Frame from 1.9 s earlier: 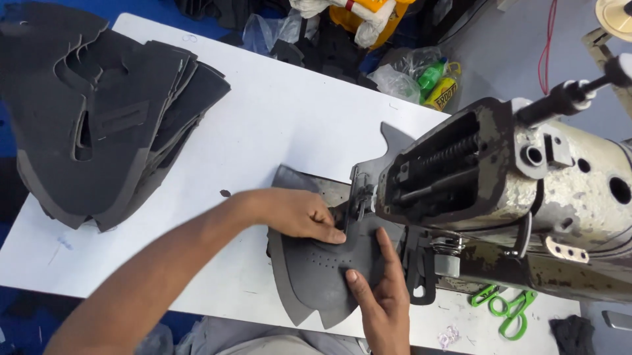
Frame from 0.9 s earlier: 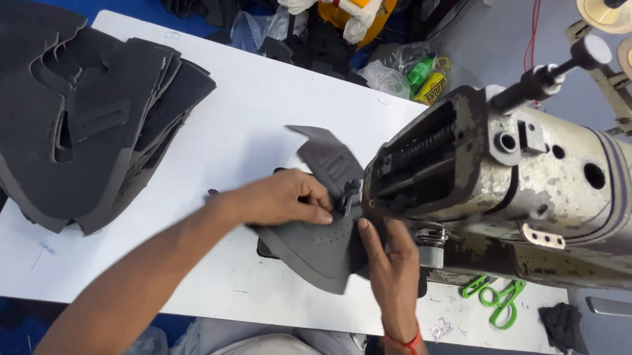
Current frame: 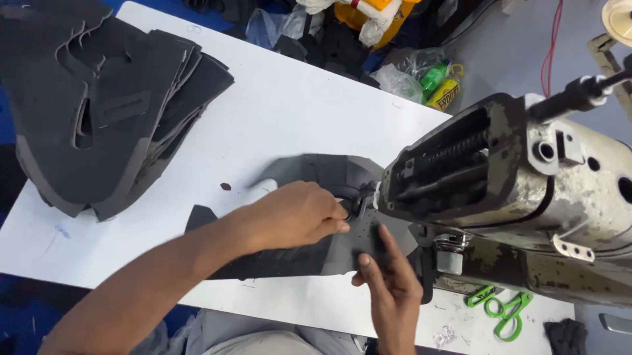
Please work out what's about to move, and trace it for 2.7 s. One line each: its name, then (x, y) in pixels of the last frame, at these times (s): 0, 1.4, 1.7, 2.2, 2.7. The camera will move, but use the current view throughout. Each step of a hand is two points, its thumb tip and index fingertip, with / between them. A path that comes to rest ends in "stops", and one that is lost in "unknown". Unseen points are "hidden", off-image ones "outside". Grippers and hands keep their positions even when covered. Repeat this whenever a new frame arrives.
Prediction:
dark grey shoe upper: (341, 232) (337, 178) (337, 176) (336, 159) (334, 163)
left hand: (347, 228)/(326, 228) (343, 248)/(349, 212) (345, 229)/(353, 198) (351, 199)/(354, 167) (352, 204)/(357, 181)
right hand: (364, 257)/(385, 228) (379, 260)/(393, 231) (385, 242)/(396, 217) (407, 220)/(398, 204) (406, 227)/(399, 215)

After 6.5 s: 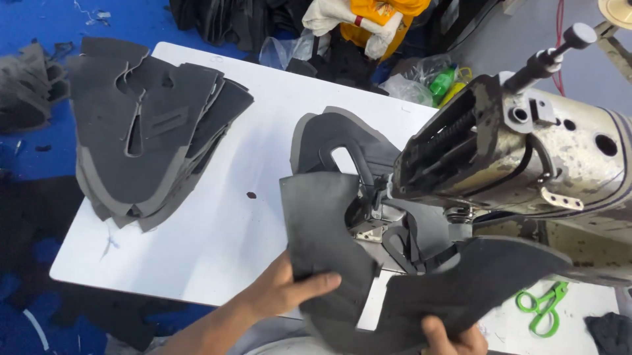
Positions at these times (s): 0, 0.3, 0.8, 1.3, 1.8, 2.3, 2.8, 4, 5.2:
dark grey shoe upper: (380, 296) (368, 256) (362, 248) (363, 247) (364, 251) (352, 243) (353, 242) (361, 239) (347, 221)
black U-shaped eyelet strip: hidden hidden hidden hidden hidden (370, 268) (365, 266) (367, 263) (356, 236)
left hand: (335, 283)/(342, 263) (337, 235)/(339, 228) (333, 223)/(336, 217) (337, 212)/(342, 208) (343, 255)/(352, 240) (336, 269)/(346, 262) (344, 277)/(348, 261) (346, 269)/(349, 259) (344, 261)/(350, 254)

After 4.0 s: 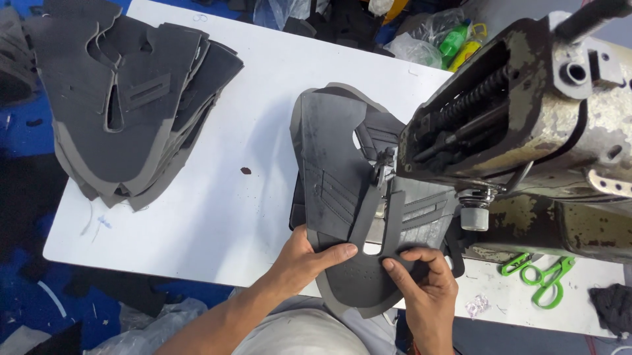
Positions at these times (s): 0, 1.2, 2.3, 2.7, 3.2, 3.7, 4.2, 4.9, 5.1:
dark grey shoe upper: (378, 128) (378, 128) (368, 135) (290, 190) (314, 83) (297, 183) (370, 56) hidden hidden
dark grey shoe upper: (367, 217) (354, 204) (371, 213) (372, 213) (379, 212) (376, 214) (374, 212) (361, 205) (361, 202)
black U-shaped eyelet strip: (373, 242) (362, 214) (384, 230) (385, 231) (390, 231) (390, 232) (388, 230) (374, 219) (374, 214)
left hand: (351, 249)/(354, 238) (349, 240)/(355, 233) (365, 237)/(369, 230) (363, 236)/(363, 238) (371, 235)/(375, 219) (372, 236)/(374, 225) (369, 227)/(374, 210) (360, 227)/(366, 211) (362, 220)/(365, 210)
right hand: (389, 265)/(401, 258) (365, 221)/(364, 198) (397, 144)/(397, 135) (385, 175)/(387, 170) (368, 107)/(377, 107) (368, 128)/(377, 129) (395, 90)/(396, 90) (400, 220)/(376, 192) (404, 217)/(376, 189)

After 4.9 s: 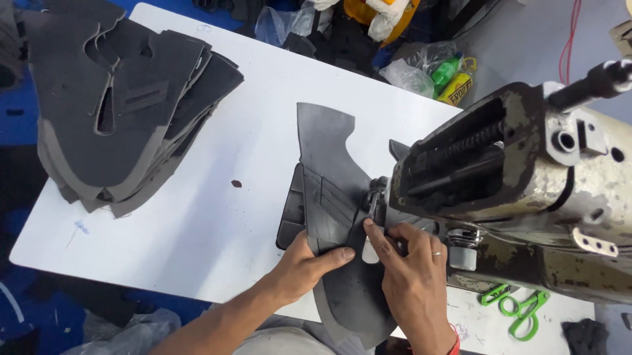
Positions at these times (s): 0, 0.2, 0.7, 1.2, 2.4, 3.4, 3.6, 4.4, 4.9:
dark grey shoe upper: (354, 232) (354, 228) (361, 199) (359, 200) (364, 204) (370, 227) (358, 229) (350, 235) (354, 227)
black U-shaped eyelet strip: (365, 247) (366, 241) (370, 213) (369, 212) (372, 204) (375, 214) (374, 215) (361, 220) (363, 219)
left hand: (351, 253)/(357, 236) (353, 246)/(357, 236) (366, 218)/(368, 210) (359, 221)/(331, 185) (316, 186)/(337, 186) (368, 200)/(356, 185) (373, 193)/(374, 174) (365, 220)/(360, 171) (360, 215)/(364, 174)
right hand: (390, 249)/(369, 221) (394, 247)/(369, 219) (387, 236)/(384, 216) (380, 234)/(384, 220) (384, 236)/(387, 214) (386, 238)/(387, 215) (380, 242)/(383, 219) (367, 247)/(376, 222) (369, 249)/(376, 226)

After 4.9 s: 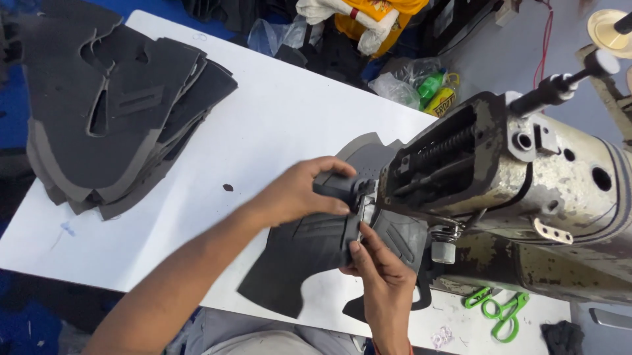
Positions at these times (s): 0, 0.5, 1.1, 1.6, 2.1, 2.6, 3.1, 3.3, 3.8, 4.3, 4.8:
dark grey shoe upper: (341, 225) (338, 219) (340, 206) (333, 221) (333, 253) (334, 243) (334, 230) (332, 227) (331, 217) (327, 218) (331, 195)
black U-shaped eyelet strip: (350, 217) (348, 203) (343, 173) (329, 199) (338, 249) (340, 233) (349, 210) (350, 207) (352, 189) (336, 189) (329, 186)
left hand: (347, 212)/(351, 174) (343, 195)/(352, 172) (325, 195)/(321, 174) (329, 219)/(336, 210) (356, 223)/(343, 212) (351, 226)/(351, 189) (354, 220)/(358, 165) (353, 216)/(356, 166) (335, 211)/(336, 214) (342, 217)/(335, 214) (353, 216)/(339, 208)
right hand: (356, 246)/(363, 225) (355, 241)/(363, 220) (377, 253)/(384, 229) (397, 262)/(420, 232) (357, 269)/(387, 229) (355, 247)/(386, 215) (366, 224)/(386, 198) (344, 244)/(376, 210) (339, 243)/(377, 208) (369, 220)/(377, 212) (405, 206)/(404, 198)

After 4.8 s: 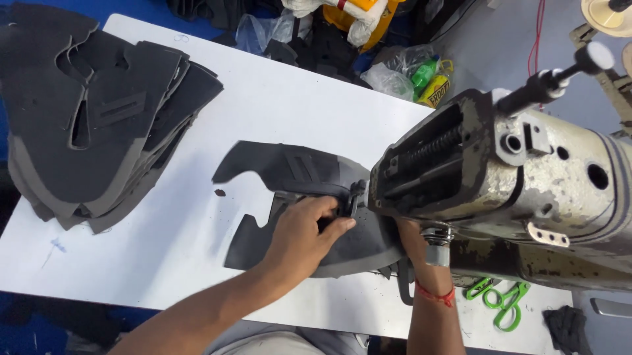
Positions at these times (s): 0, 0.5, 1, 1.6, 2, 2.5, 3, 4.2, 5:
dark grey shoe upper: (331, 202) (331, 225) (318, 235) (334, 210) (333, 200) (332, 180) (332, 176) (333, 189) (333, 189)
black U-shaped eyelet strip: (328, 192) (331, 192) (335, 202) (333, 200) (338, 190) (337, 170) (337, 166) (326, 168) (326, 168)
left hand: (352, 224)/(338, 216) (346, 229)/(324, 229) (347, 220)/(326, 224) (339, 247)/(340, 219) (337, 247)/(345, 213) (344, 218)/(349, 198) (347, 211)/(352, 192) (273, 291)/(277, 288) (342, 301)/(348, 283)
right hand: (406, 208)/(406, 199) (361, 257)/(380, 226) (368, 249)/(380, 221) (367, 292)/(383, 257) (376, 266)/(391, 234) (391, 233)/(394, 219) (398, 227)/(392, 211) (410, 233)/(422, 220) (330, 331)/(331, 320)

